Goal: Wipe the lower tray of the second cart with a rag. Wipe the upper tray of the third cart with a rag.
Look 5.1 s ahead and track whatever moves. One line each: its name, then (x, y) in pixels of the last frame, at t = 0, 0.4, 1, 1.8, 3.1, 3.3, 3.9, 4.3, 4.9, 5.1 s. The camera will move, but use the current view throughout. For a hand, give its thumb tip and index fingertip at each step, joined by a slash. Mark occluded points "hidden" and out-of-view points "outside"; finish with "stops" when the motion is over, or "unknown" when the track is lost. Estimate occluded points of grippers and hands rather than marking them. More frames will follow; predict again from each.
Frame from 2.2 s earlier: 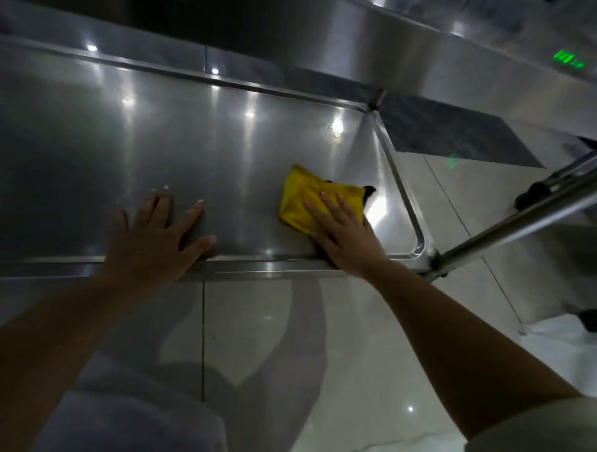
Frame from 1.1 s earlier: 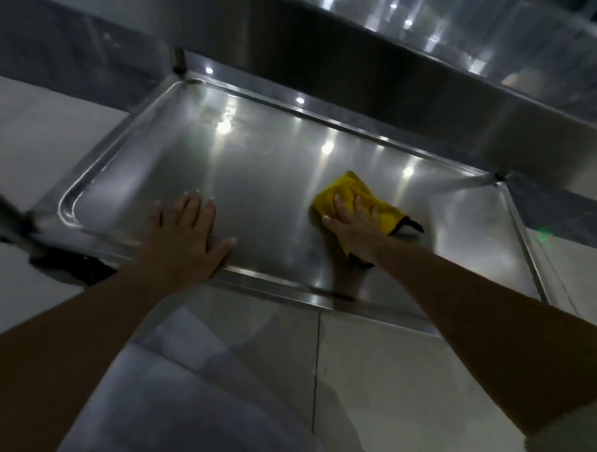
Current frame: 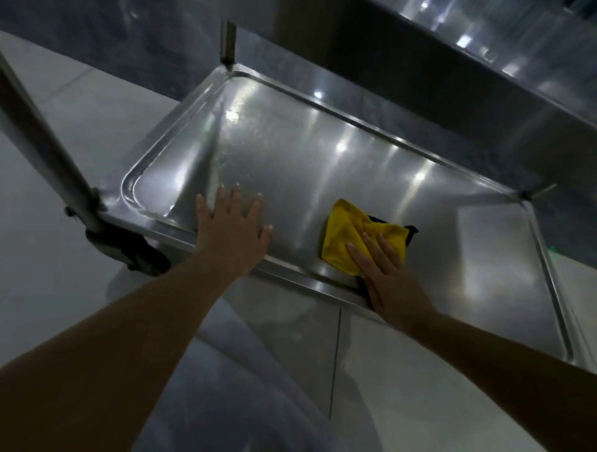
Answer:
yellow rag with black trim: (362, 240) (379, 270) hidden hidden hidden hidden hidden hidden hidden hidden
left hand: (268, 224)/(256, 190) (305, 344)/(292, 286) unknown
right hand: (358, 273)/(350, 246) (400, 308)/(373, 262) unknown

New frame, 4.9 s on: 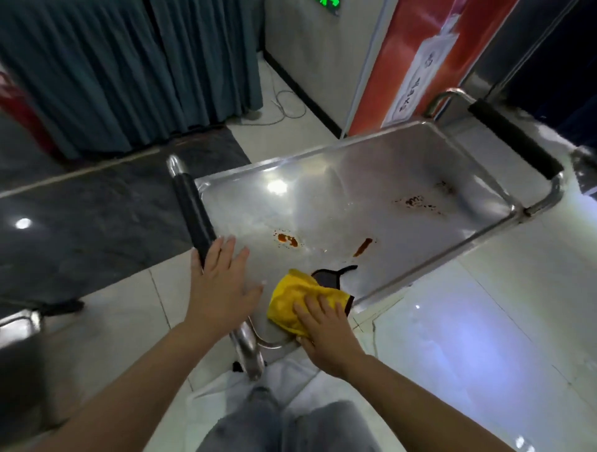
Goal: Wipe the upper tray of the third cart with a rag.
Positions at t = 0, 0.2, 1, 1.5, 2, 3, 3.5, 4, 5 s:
yellow rag with black trim: (306, 300) (295, 272) (281, 266) (240, 209) (303, 260) (332, 266) (292, 264) (320, 218) (319, 176)
left hand: (263, 277)/(245, 242) (262, 271)/(237, 234) (246, 247)/(225, 224) (240, 246)/(222, 225) (238, 230)/(215, 212) (244, 225)/(227, 214) (239, 235)/(225, 218) (295, 240)/(273, 232) (291, 246)/(271, 236)
right hand: (297, 332)/(295, 298) (290, 302)/(282, 273) (278, 291)/(257, 272) (222, 218)/(216, 197) (294, 282)/(285, 257) (321, 287)/(313, 262) (284, 288)/(272, 260) (313, 234)/(303, 212) (305, 183)/(304, 162)

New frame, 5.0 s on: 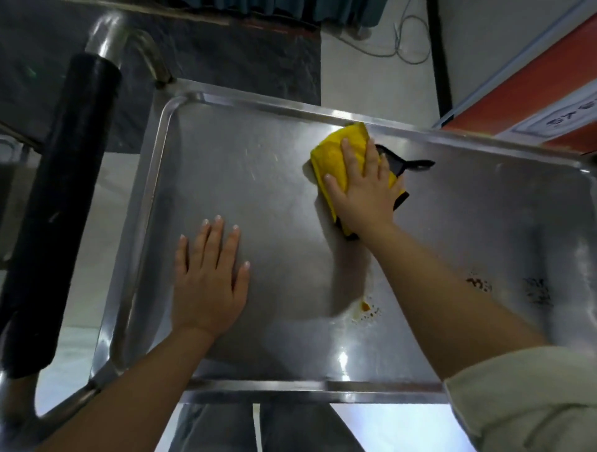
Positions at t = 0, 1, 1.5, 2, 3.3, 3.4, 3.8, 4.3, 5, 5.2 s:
yellow rag with black trim: (354, 175) (380, 340) (410, 292) (425, 171) (477, 360) (481, 356) (477, 284) (488, 184) (483, 298) (507, 335)
left hand: (243, 261)/(229, 228) (249, 270)/(241, 230) (353, 256)/(335, 219) (351, 251)/(331, 217) (390, 271)/(385, 230) (405, 271)/(399, 230) (404, 270)/(391, 236) (405, 267)/(393, 231) (407, 268)/(394, 232) (412, 269)/(396, 233)
right hand: (327, 175)/(346, 141) (353, 342)/(377, 304) (386, 296)/(410, 261) (404, 166)/(429, 136) (457, 353)/(490, 329) (460, 341)/(499, 324) (455, 287)/(473, 251) (468, 183)/(487, 150) (462, 306)/(479, 270) (489, 342)/(505, 306)

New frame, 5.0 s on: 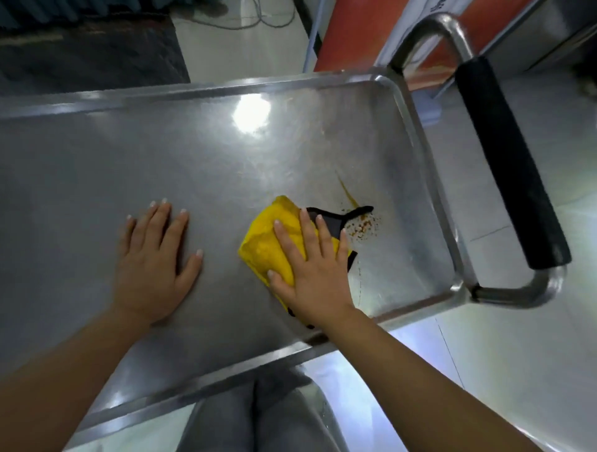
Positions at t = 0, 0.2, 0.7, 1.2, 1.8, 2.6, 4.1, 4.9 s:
yellow rag with black trim: (291, 252) (323, 281) (343, 281) (351, 215) (325, 113) (395, 260) (328, 243) (340, 279)
left hand: (198, 248)/(181, 213) (199, 247)/(181, 213) (249, 245)/(230, 212) (272, 225)/(254, 200) (272, 218)/(251, 193) (277, 224)/(257, 196) (276, 222)/(258, 196) (137, 355)/(131, 314)
right hand: (270, 268)/(281, 223) (305, 296)/(316, 251) (319, 283)/(346, 245) (336, 232)/(336, 191) (309, 122)/(312, 82) (379, 274)/(387, 231) (310, 266)/(313, 218) (310, 270)/(354, 246)

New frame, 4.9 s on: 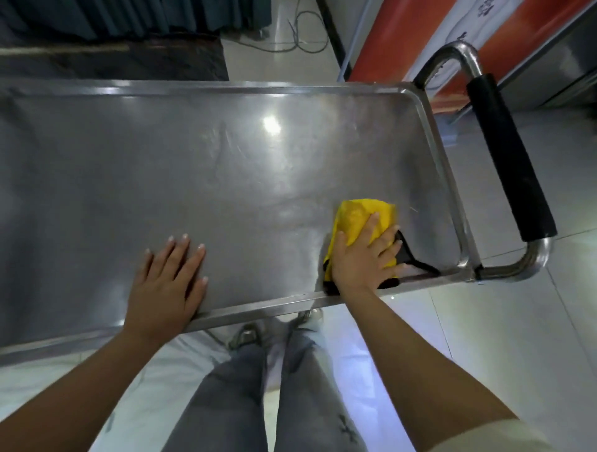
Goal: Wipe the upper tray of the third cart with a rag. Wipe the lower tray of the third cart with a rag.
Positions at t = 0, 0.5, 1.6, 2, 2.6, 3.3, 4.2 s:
yellow rag with black trim: (364, 242) (282, 265) (389, 310) (331, 367) (286, 304) (313, 277) (360, 261)
left hand: (201, 278)/(196, 250) (203, 274)/(198, 249) (256, 376)/(231, 341) (204, 430)/(182, 387) (215, 337)/(201, 313) (248, 299)/(242, 273) (249, 294)/(242, 272)
right hand: (340, 233)/(377, 217) (267, 288)/(273, 241) (395, 331)/(388, 291) (339, 386)/(328, 345) (286, 314)/(284, 290) (306, 278)/(312, 258) (350, 262)/(360, 243)

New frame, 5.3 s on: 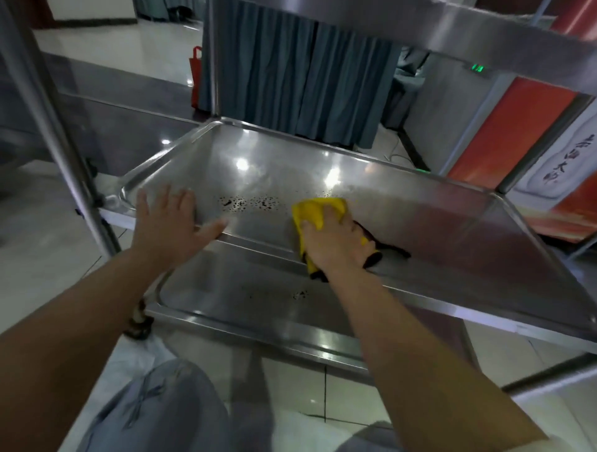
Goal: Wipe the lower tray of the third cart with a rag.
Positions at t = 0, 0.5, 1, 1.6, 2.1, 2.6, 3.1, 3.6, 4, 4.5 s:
yellow rag with black trim: (328, 230) (339, 238) (194, 191) (213, 208) (339, 245) (354, 245) (505, 280) (496, 283) (515, 286) (522, 276)
left hand: (223, 220)/(184, 190) (199, 216)/(164, 179) (188, 233)/(147, 175) (191, 242)/(152, 180) (194, 220)/(176, 217) (323, 235)/(309, 233) (341, 245)/(327, 224) (381, 250)/(368, 234) (380, 255)/(361, 237) (419, 252)/(399, 230)
right hand: (309, 218)/(329, 205) (327, 227)/(342, 209) (170, 182)/(188, 166) (188, 196)/(202, 178) (328, 234)/(335, 214) (338, 239)/(347, 218) (491, 266)/(509, 258) (485, 281)/(496, 256) (494, 282)/(519, 262) (537, 293)/(517, 252)

